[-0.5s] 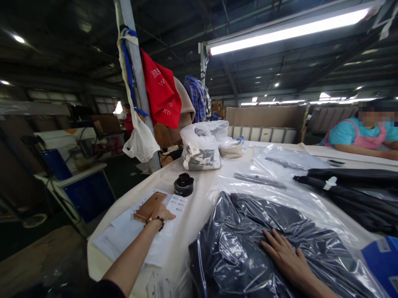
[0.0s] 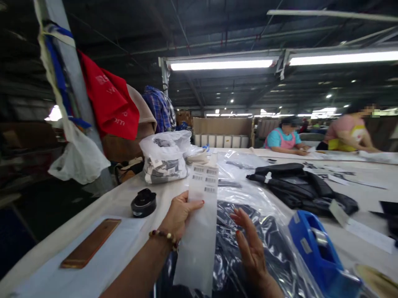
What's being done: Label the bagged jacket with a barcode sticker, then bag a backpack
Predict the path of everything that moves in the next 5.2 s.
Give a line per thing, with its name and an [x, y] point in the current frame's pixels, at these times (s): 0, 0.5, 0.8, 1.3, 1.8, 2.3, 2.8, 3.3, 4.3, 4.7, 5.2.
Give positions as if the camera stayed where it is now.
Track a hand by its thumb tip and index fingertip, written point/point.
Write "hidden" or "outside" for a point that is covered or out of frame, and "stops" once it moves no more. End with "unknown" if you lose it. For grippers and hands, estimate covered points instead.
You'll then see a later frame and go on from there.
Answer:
white barcode sticker sheet: [199, 228] [240, 256] [239, 260] [238, 266] [239, 271] [239, 267] [239, 267] [146, 242] [143, 249] stops
small barcode sticker: [210, 190] [251, 225] [247, 226] [245, 229] [242, 229] [242, 228] [253, 225] [247, 231] [232, 244] [228, 212] [229, 224]
left hand: [207, 204]/[203, 195] [250, 239]/[245, 227] [242, 230]/[242, 225] [241, 229]/[242, 226] [242, 230]/[242, 226] [235, 222]/[236, 223] [234, 222]/[233, 222] [159, 206]/[160, 205] [235, 237]/[229, 246] [233, 210]/[226, 214] [232, 220]/[227, 223]
right hand: [239, 232]/[240, 211] [250, 228]/[251, 219] [245, 231]/[245, 221] [243, 233]/[241, 224] [243, 233]/[239, 227] [243, 232]/[240, 229] [258, 222]/[254, 222] [253, 225]/[244, 225] [231, 249]/[234, 241] [216, 279]/[209, 256] [220, 296]/[212, 256]

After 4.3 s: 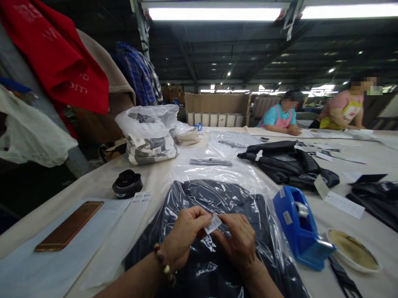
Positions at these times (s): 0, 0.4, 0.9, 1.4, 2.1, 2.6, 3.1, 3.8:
small barcode sticker: [213, 223] [212, 191] [214, 202] [216, 205] [217, 210] stops
left hand: [216, 217]/[209, 225] [217, 189]/[210, 193] [218, 198]/[213, 201] [219, 203]/[216, 206] [219, 208]/[215, 209] [218, 210]/[215, 210] [217, 210]/[215, 210] [218, 210]/[218, 213]
right hand: [212, 228]/[216, 220] [196, 256]/[190, 234] [199, 270]/[194, 233] [198, 265]/[192, 233] [198, 260]/[196, 233] [199, 260]/[197, 233] [198, 261]/[195, 236] [198, 262]/[195, 237]

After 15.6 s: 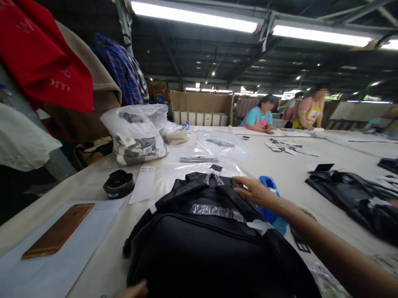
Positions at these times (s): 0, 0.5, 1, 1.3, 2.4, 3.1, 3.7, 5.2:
black backpack: [211, 236] [210, 237] [211, 226] [209, 228] [210, 229] [215, 229] [212, 228] [209, 228]
right hand: [236, 189]/[232, 179] [278, 294]/[286, 239] [258, 218]/[264, 189] [249, 228]/[252, 206] [193, 255]/[196, 226] [193, 254]/[195, 226] [192, 259]/[194, 230] [235, 202]/[232, 207]

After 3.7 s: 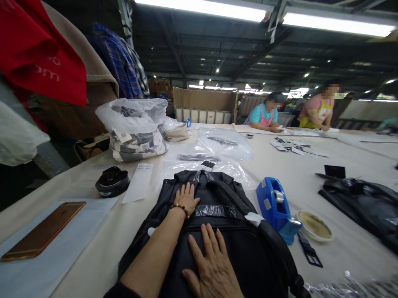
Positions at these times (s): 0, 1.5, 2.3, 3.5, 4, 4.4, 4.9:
black backpack: [208, 233] [204, 232] [203, 220] [207, 186] stops
black hang tag: [208, 164] [208, 164] [208, 164] [202, 149] [199, 148] [198, 143] [193, 134]
right hand: [183, 271]/[187, 236] [234, 207]/[230, 212] [203, 198]/[208, 188] [209, 166]/[211, 165] [203, 168]/[205, 165] [204, 161]/[205, 161] [209, 159]/[203, 157]

